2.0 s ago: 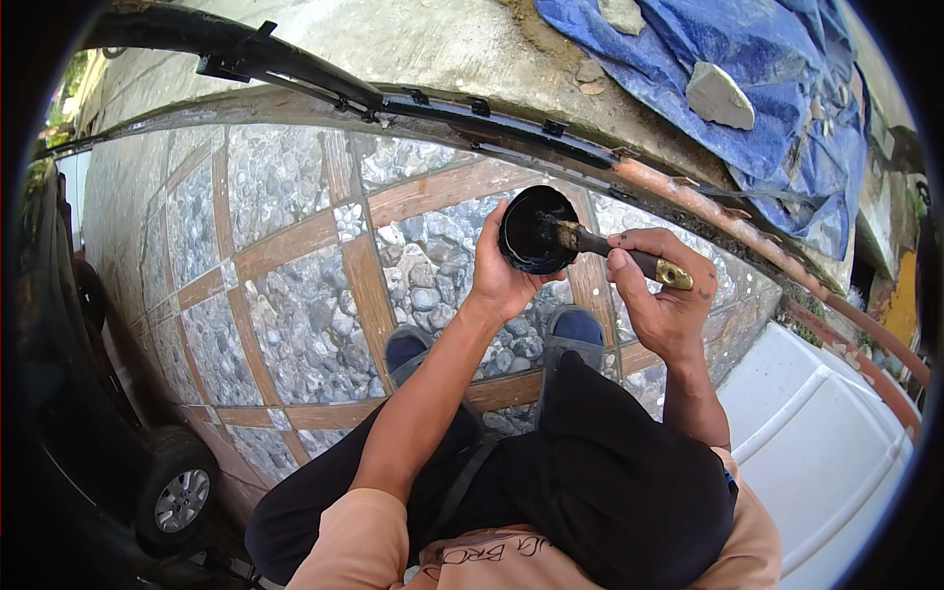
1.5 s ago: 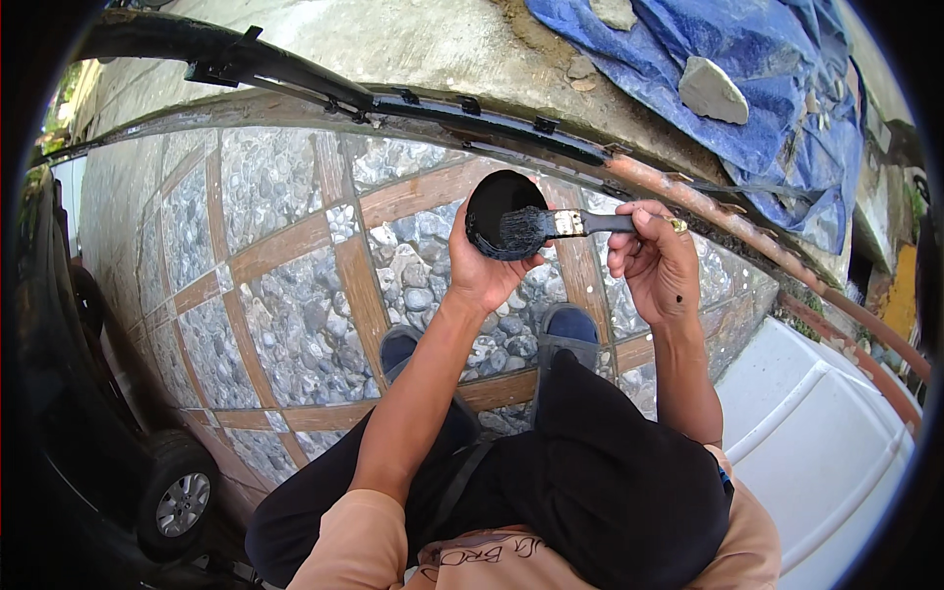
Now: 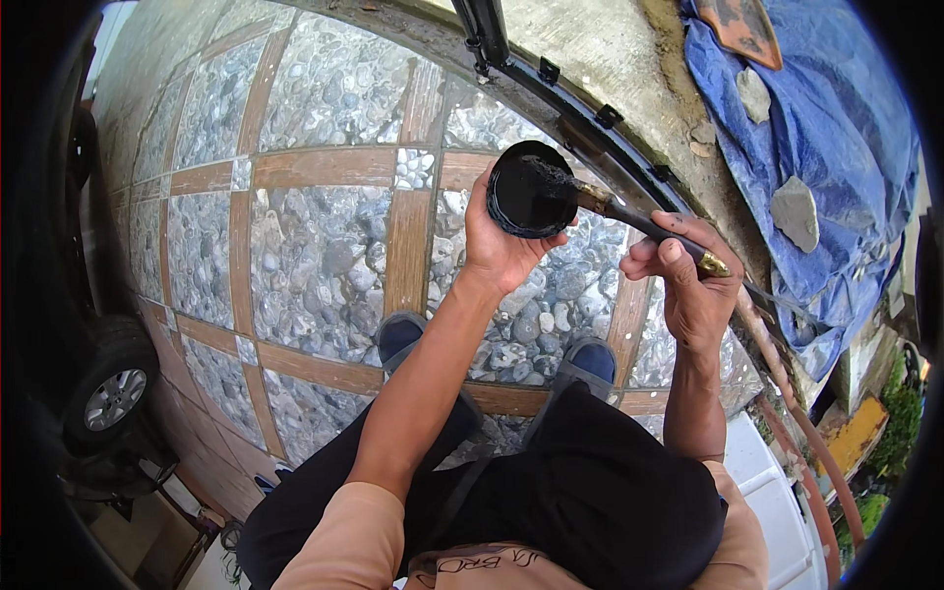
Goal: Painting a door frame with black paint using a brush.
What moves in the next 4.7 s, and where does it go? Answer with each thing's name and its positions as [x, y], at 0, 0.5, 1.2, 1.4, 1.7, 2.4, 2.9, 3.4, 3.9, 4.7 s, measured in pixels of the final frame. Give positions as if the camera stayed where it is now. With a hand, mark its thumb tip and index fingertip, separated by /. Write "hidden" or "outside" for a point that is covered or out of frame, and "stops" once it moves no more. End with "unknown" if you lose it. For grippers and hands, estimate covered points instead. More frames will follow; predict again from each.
small black paint cup: [531, 190] [487, 172] [405, 206] [409, 205] [416, 200] [418, 204] [416, 208] [421, 212] [420, 216] [434, 218]
paintbrush with dark handle: [622, 212] [605, 137] [515, 90] [510, 94] [511, 89] [526, 85] [512, 86] [510, 87] [523, 86] [567, 22]
left hand: [488, 168]/[549, 157] [453, 157]/[507, 141] [372, 194]/[425, 165] [377, 193]/[430, 163] [384, 185]/[439, 157] [388, 188]/[440, 159] [391, 191]/[438, 162] [387, 197]/[443, 169] [387, 203]/[441, 172] [401, 200]/[456, 173]
right hand: [660, 244]/[652, 216] [620, 183]/[619, 158] [520, 118]/[515, 101] [517, 123]/[511, 106] [519, 118]/[513, 101] [536, 111]/[533, 91] [524, 109]/[520, 101] [516, 118]/[516, 113] [524, 111]/[522, 99] [574, 34]/[570, 20]

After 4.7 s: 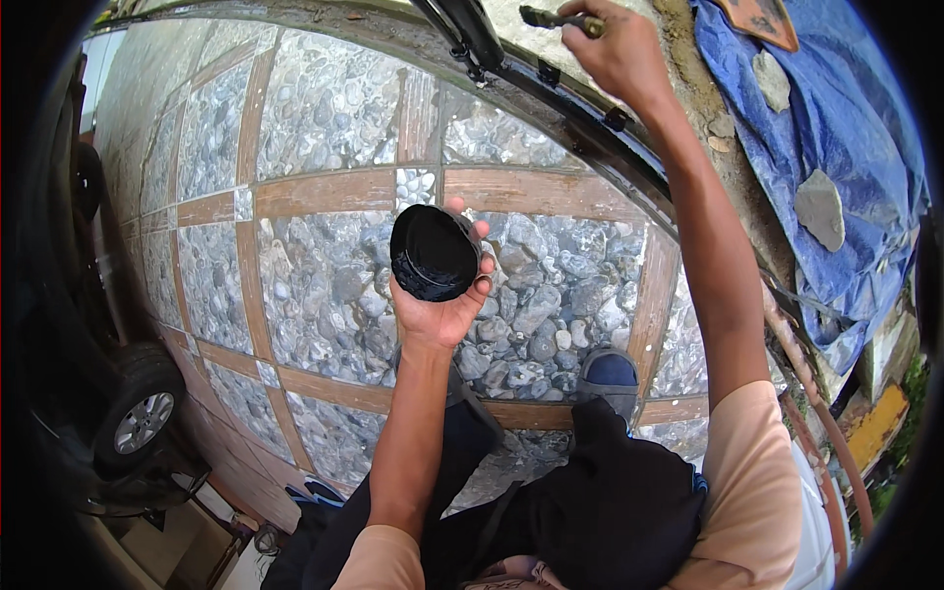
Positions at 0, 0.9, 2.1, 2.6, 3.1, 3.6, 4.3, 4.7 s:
small black paint cup: [435, 252] [436, 251] [499, 239] [570, 266] [574, 259] [503, 258] [442, 213] [475, 163]
paintbrush with dark handle: [561, 21] [531, 43] [711, 151] [756, 272] [797, 309] [830, 123] outside [805, 120]
left hand: [400, 237]/[455, 201] [404, 235]/[455, 200] [468, 215]/[530, 187] [535, 245]/[600, 213] [538, 246]/[606, 213] [462, 249]/[529, 195] [398, 206]/[470, 141] [414, 157]/[504, 106]
right hand: [569, 34]/[564, 18] [521, 12]/[532, 21] [744, 162]/[729, 146] [772, 288]/[769, 268] [818, 330]/[819, 309] [862, 165]/[841, 114] outside [827, 119]/[783, 99]

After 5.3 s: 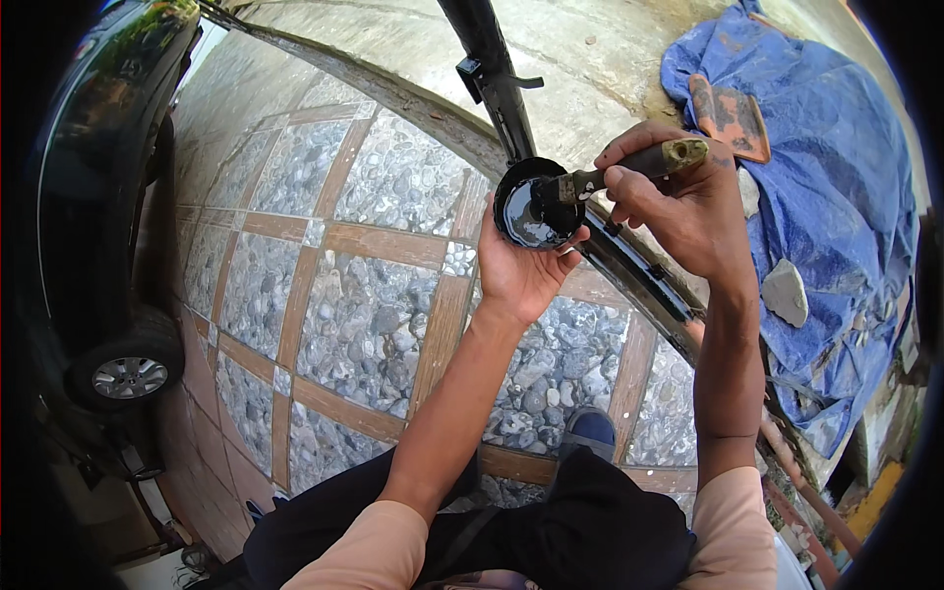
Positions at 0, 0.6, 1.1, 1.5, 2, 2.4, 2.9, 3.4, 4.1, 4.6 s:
small black paint cup: [537, 205] [518, 151] [510, 132] [489, 152] [478, 178] [466, 187] [453, 197] [454, 199] stops
paintbrush with dark handle: [612, 176] [614, 170] [623, 112] [590, 68] [583, 62] [572, 57] [577, 78] [575, 53] [572, 44] [613, 34]
left hand: [491, 193]/[554, 180] [491, 141]/[548, 124] [484, 120]/[536, 100] [470, 142]/[515, 119] [459, 167]/[502, 145] [448, 176]/[491, 153] [433, 186]/[474, 160] [436, 189]/[476, 162] stops
right hand: [612, 179]/[609, 179] [640, 198]/[632, 170] [648, 133]/[634, 103] [597, 84]/[587, 60] [575, 74]/[568, 54] [576, 67]/[564, 49] [565, 87]/[559, 63] [574, 70]/[565, 46] [583, 34]/[568, 62] [615, 39]/[596, 27]

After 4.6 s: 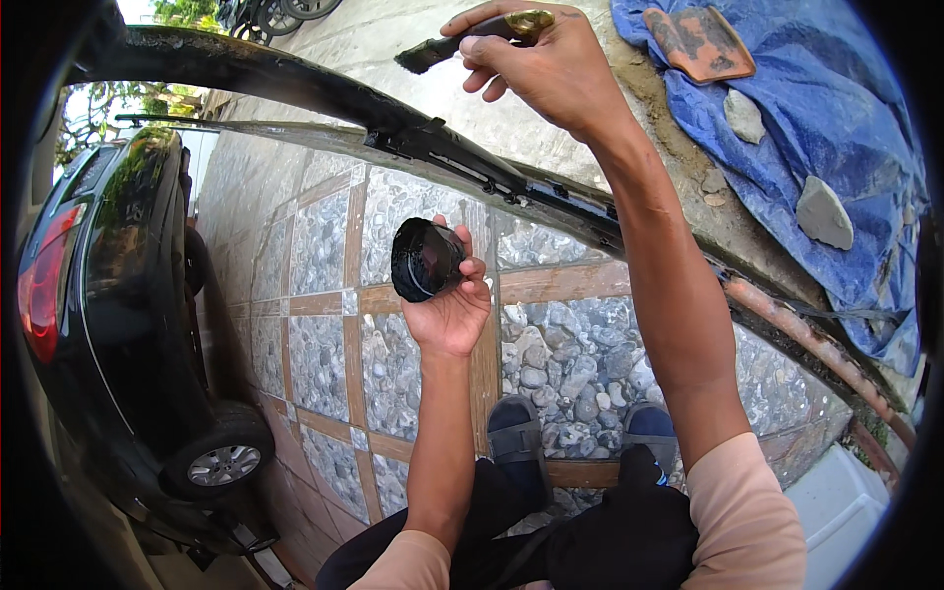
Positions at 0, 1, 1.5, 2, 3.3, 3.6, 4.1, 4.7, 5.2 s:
small black paint cup: [428, 260] [432, 265] [427, 262] [428, 266] [427, 278] [431, 284] [461, 295] [454, 304] [449, 310]
paintbrush with dark handle: [469, 37] [430, 66] [364, 15] [336, 97] [515, 103] [490, 93] [582, 143] [496, 173] [498, 181]
left hand: [404, 255]/[436, 217] [411, 259]/[438, 221] [407, 260]/[436, 221] [407, 260]/[438, 224] [409, 274]/[436, 236] [415, 277]/[442, 240] [438, 286]/[473, 249] unknown
right hand: [470, 42]/[452, 39] [425, 74]/[419, 78] [362, 33]/[347, 23] [347, 117]/[317, 109] [518, 86]/[519, 100] [492, 84]/[482, 90] [584, 147]/[571, 135] [492, 182]/[485, 171] [492, 193]/[484, 181]

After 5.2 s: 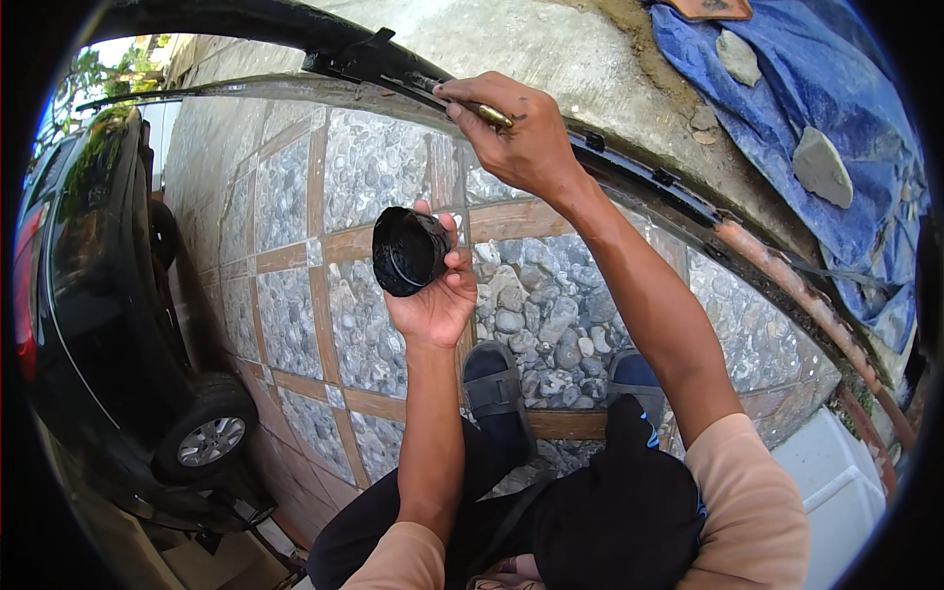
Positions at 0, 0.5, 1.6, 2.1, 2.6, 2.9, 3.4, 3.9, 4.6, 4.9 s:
small black paint cup: [410, 251] [412, 255] [418, 255] [453, 248] [617, 269] [652, 281] [687, 282] [688, 281] [711, 274] [721, 267]
paintbrush with dark handle: [460, 100] [436, 97] [457, 115] [657, 219] [810, 303] [807, 350] [773, 346] [762, 342] [774, 322] [771, 309]
left hand: [387, 246]/[418, 203] [390, 249]/[421, 206] [398, 248]/[429, 206] [436, 242]/[470, 196] [583, 238]/[637, 225] [632, 244]/[690, 247] [663, 240]/[706, 247] [664, 236]/[711, 246] [686, 233]/[727, 247] [699, 231]/[735, 243]
right hand: [453, 113]/[444, 101] [429, 108]/[422, 92] [451, 124]/[442, 110] [664, 222]/[664, 209] [835, 322]/[833, 303] [828, 374]/[831, 352] [780, 362]/[786, 347] [766, 353]/[775, 338] [794, 355]/[793, 336] [788, 339]/[786, 316]

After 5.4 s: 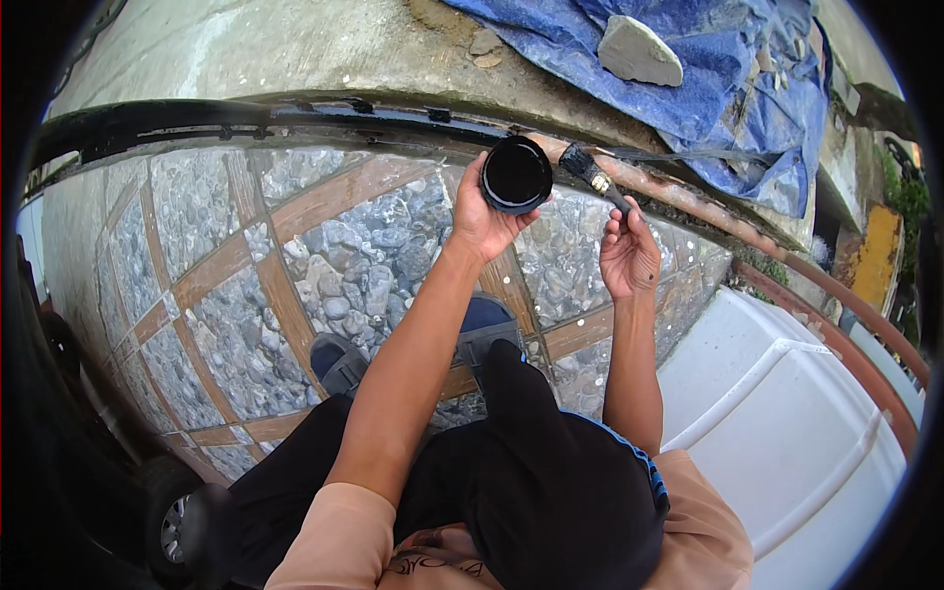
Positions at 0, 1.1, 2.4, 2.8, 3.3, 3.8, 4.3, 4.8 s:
small black paint cup: [516, 176] [413, 213] [393, 222] [383, 222] [376, 221] [376, 227] stops
paintbrush with dark handle: [605, 184] [558, 158] [542, 174] [525, 165] [502, 156] [481, 149] [523, 177] [553, 174]
left hand: [479, 154]/[528, 154] [386, 197]/[427, 179] [364, 203]/[410, 182] [358, 203]/[402, 181] [349, 203]/[392, 180] [350, 210]/[393, 186] stops
right hand: [633, 212]/[623, 196] [565, 163]/[564, 157] [528, 192]/[526, 173] [523, 188]/[518, 170] [500, 172]/[496, 156] [489, 172]/[476, 154] [531, 187]/[531, 174] [553, 187]/[553, 173]

